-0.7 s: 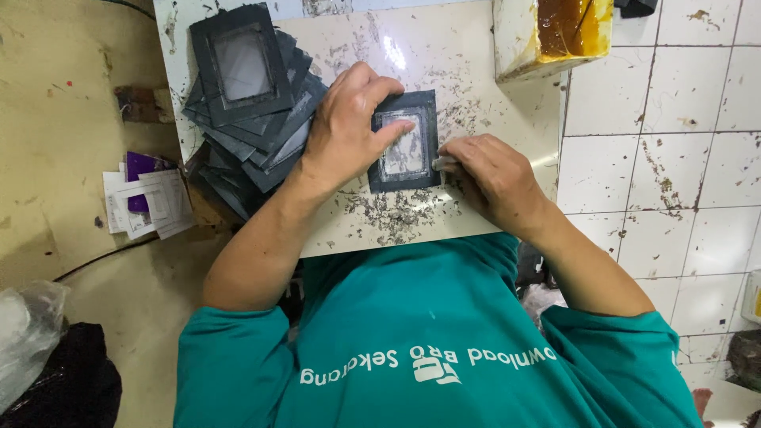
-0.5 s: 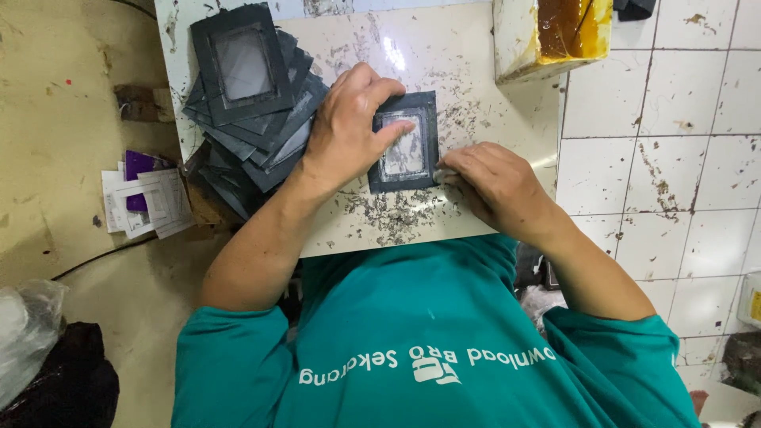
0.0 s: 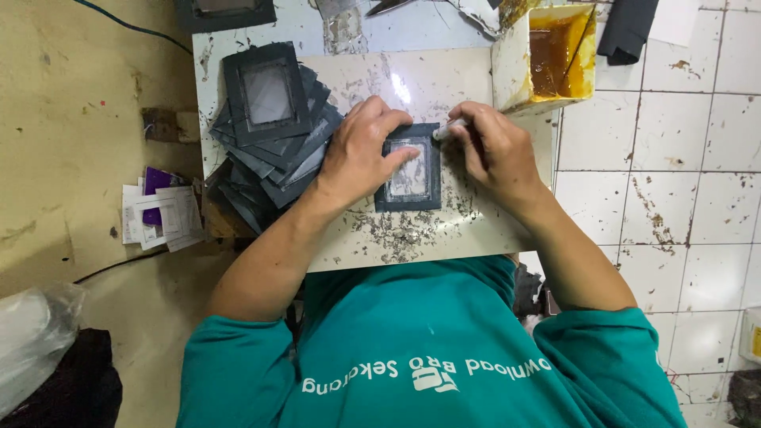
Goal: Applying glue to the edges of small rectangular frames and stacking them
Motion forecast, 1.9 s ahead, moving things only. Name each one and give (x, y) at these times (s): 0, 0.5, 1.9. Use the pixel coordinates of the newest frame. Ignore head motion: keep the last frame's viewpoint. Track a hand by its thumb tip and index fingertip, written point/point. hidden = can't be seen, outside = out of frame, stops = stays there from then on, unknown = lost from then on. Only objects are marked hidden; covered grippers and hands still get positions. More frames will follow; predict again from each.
small grey-white rubbing tool: (447, 131) (441, 148) (471, 160)
right hand: (455, 126)/(454, 116) (444, 143)/(444, 131) (472, 161)/(475, 150)

